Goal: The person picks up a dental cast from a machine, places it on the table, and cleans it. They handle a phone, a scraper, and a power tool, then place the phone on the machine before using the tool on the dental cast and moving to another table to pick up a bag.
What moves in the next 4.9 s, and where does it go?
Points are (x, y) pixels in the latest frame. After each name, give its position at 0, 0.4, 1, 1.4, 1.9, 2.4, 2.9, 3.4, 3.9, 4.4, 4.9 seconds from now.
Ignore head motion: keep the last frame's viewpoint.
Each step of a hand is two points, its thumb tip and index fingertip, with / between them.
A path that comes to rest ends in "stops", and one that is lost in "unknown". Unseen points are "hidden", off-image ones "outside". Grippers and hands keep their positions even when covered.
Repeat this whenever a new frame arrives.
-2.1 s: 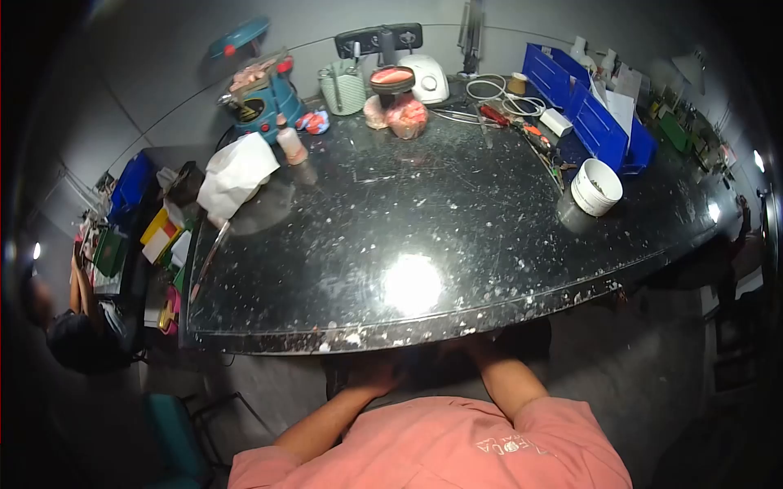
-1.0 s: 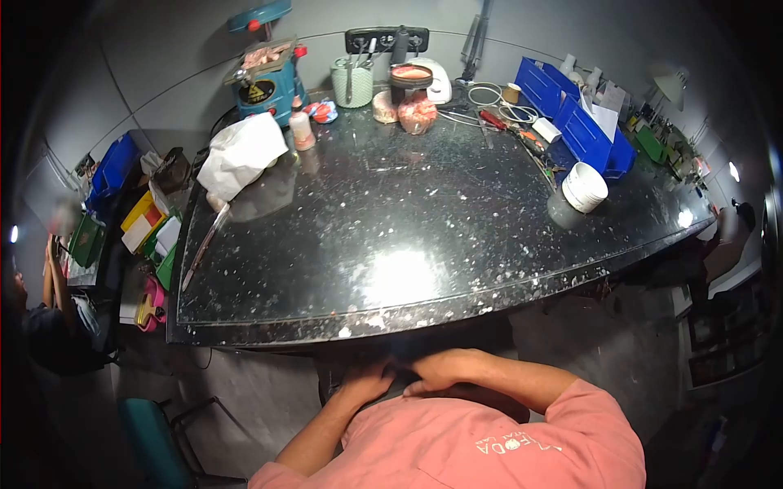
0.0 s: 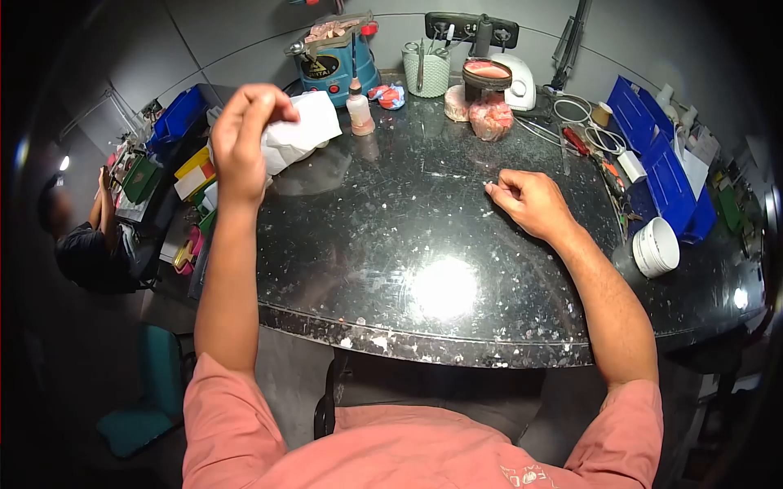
left hand: (264, 103)/(279, 112) (295, 112)/(302, 115) (332, 126)/(339, 134) (374, 157)/(377, 167) (332, 119)/(341, 132) (345, 25)/(324, 22) (345, 32)/(336, 26) (339, 35)/(331, 27) (332, 22)/(329, 15) (339, 29)/(331, 19) (335, 29)/(329, 24)
right hand: (490, 188)/(515, 197) (490, 195)/(516, 204) (491, 197)/(514, 202) (485, 199)/(500, 203) (471, 213)/(488, 214) stops

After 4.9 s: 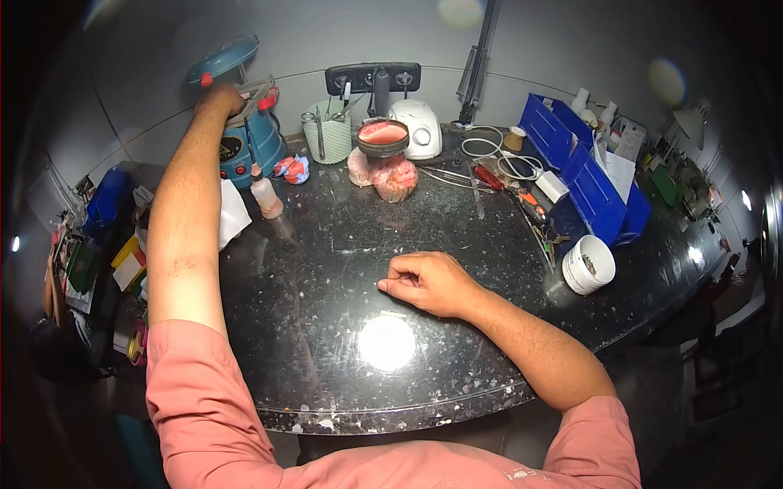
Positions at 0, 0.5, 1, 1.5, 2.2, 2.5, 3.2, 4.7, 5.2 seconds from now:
stacked pink dental casts: hidden (243, 80) (246, 76) (246, 84) (250, 88) (252, 88) (186, 113) (331, 343) (331, 343)
thin pink dental arch cast: hidden hidden (253, 69) (254, 70) (261, 74) (264, 73) (214, 59) (414, 368) (409, 354)
left hand: (237, 103)/(231, 96) (243, 87)/(236, 89) (244, 83)/(245, 75) (243, 93)/(245, 76) (246, 100)/(248, 82) (252, 98)/(253, 81) (198, 100)/(200, 80) (428, 341)/(427, 333) (332, 136)/(288, 127)

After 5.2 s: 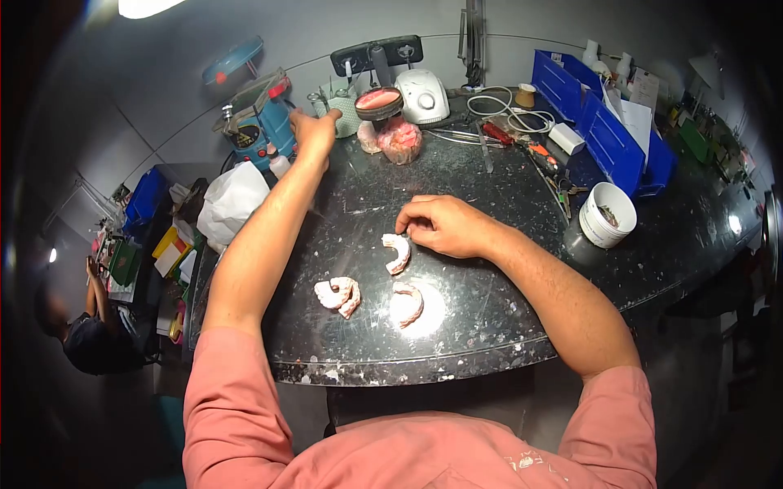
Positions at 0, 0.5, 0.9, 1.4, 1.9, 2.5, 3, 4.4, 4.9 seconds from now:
pale green tool holder cup: (340, 112) (328, 107) (323, 105) (313, 109) stops
burner stand with round wax tin: (379, 105) (379, 105) (379, 105) (379, 105) (379, 104) (351, 94) (340, 89) stops
spirit lamp coated in pink wax: (399, 141) (399, 141) (399, 141) (399, 141) (399, 141) (370, 129) (358, 120) stops
bunch of metal wax spatulas: (461, 137) (461, 137) (461, 137) (461, 137) (461, 137) (461, 137) (461, 137) (474, 155) (447, 149)
left hand: (337, 111)/(298, 110) (346, 100)/(298, 102) (342, 100)/(293, 102) (345, 119)/(295, 104) (380, 147)/(366, 120) (350, 126)/(340, 114) (347, 155)/(328, 131) (315, 235)/(311, 236) (317, 239)/(315, 236)
right hand: (413, 231)/(407, 229) (413, 230)/(406, 230) (410, 231)/(405, 229) (412, 232)/(407, 230) (418, 163)/(435, 136) (365, 144)/(389, 120) (349, 132)/(370, 115) (473, 150)/(482, 138) (461, 158)/(461, 147)

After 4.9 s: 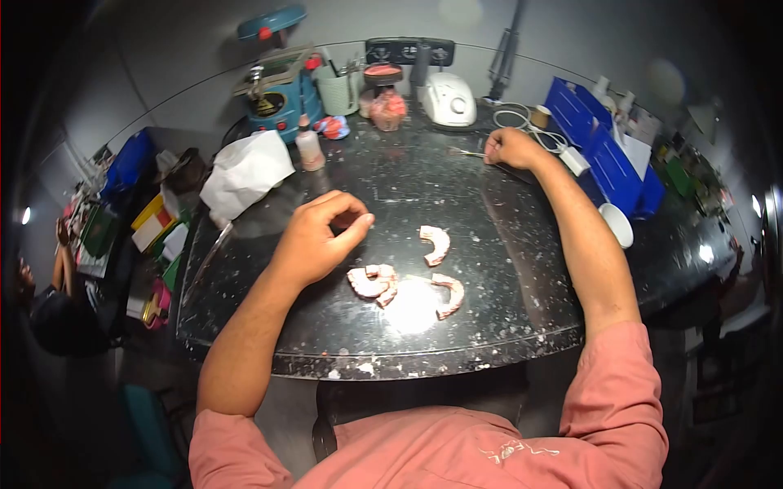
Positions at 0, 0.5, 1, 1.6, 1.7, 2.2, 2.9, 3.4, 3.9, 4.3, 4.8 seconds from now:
bunch of metal wax spatulas: (475, 154) (494, 130) (485, 159) (495, 130) (488, 95) (339, 22) hidden hidden hidden hidden hidden
slim metal carving tool: hidden hidden hidden hidden hidden hidden hidden (569, 190) (523, 119) (341, 15) hidden
left hand: (367, 222)/(362, 219) (367, 225)/(363, 221) (370, 227)/(366, 222) (349, 213)/(345, 209) (327, 204)/(324, 203) (266, 327)/(262, 317) (254, 322)/(254, 314) (238, 322)/(251, 334) (253, 318)/(260, 324) (258, 317)/(260, 324) (237, 333)/(247, 339)
right hand: (486, 164)/(486, 154) (492, 133)/(488, 134) (494, 164)/(494, 156) (491, 133)/(496, 128) (481, 93)/(484, 92) (340, 8)/(346, 5) outside (559, 174)/(567, 175) (529, 104)/(524, 112) (339, 3)/(356, 3) (572, 134)/(575, 139)

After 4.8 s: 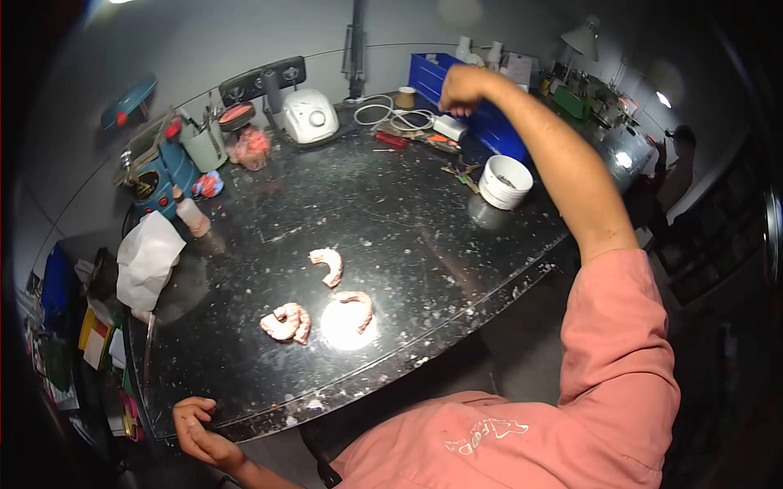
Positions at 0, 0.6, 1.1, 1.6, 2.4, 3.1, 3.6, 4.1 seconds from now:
scraper with orange and black handle: (432, 138) (454, 104) (236, 367) outside hidden hidden hidden hidden
white charger plug: (449, 127) (449, 127) (449, 127) (449, 127) (449, 127) (445, 127) (377, 42) (271, 70)
left hand: (193, 416)/(204, 418) (197, 394)/(202, 394) (318, 423)/(269, 368) outside/(168, 486) (166, 420)/(170, 406) (165, 449)/(161, 436) (152, 474)/(138, 471) (154, 430)/(144, 417)
right hand: (436, 103)/(441, 107) (456, 90)/(469, 111) (315, 392)/(283, 350) (301, 465)/(252, 429) (339, 422)/(305, 397) (445, 132)/(447, 121) (369, 46)/(386, 57) (282, 69)/(282, 74)

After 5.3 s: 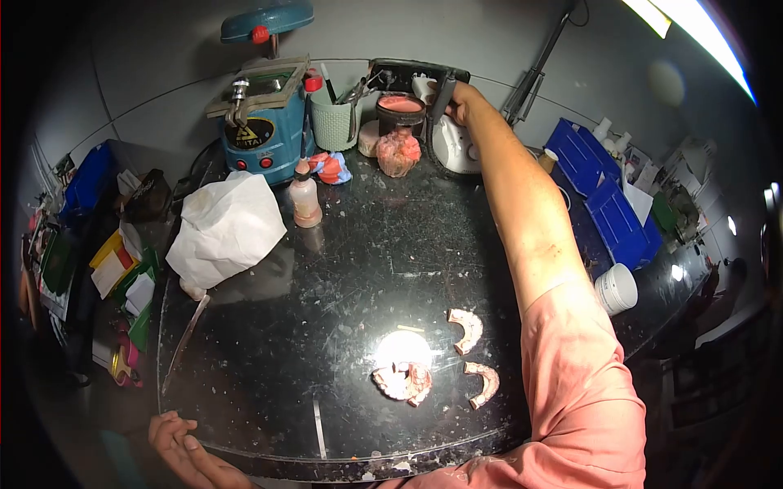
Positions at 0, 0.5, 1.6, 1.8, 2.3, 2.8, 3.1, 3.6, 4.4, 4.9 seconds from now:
white charging cable: (563, 196) (563, 196) (563, 196) (563, 196) (540, 181) (517, 165) (519, 177) (501, 173) stops
left hand: (182, 440)/(174, 419) (183, 439)/(176, 418) (187, 431)/(182, 411) (187, 430)/(181, 410) (193, 422)/(196, 409) (190, 421)/(196, 411) (190, 423)/(196, 414) (191, 429)/(192, 416) (188, 432)/(191, 418) (186, 435)/(189, 420)
right hand: (429, 81)/(428, 85) (434, 82)/(428, 84) (464, 66)/(460, 78) (529, 106)/(527, 114) (541, 168)/(546, 164) (506, 148)/(502, 145) (491, 117)/(490, 117) (446, 96)/(445, 100) (445, 97)/(442, 97) (452, 109)/(452, 108)

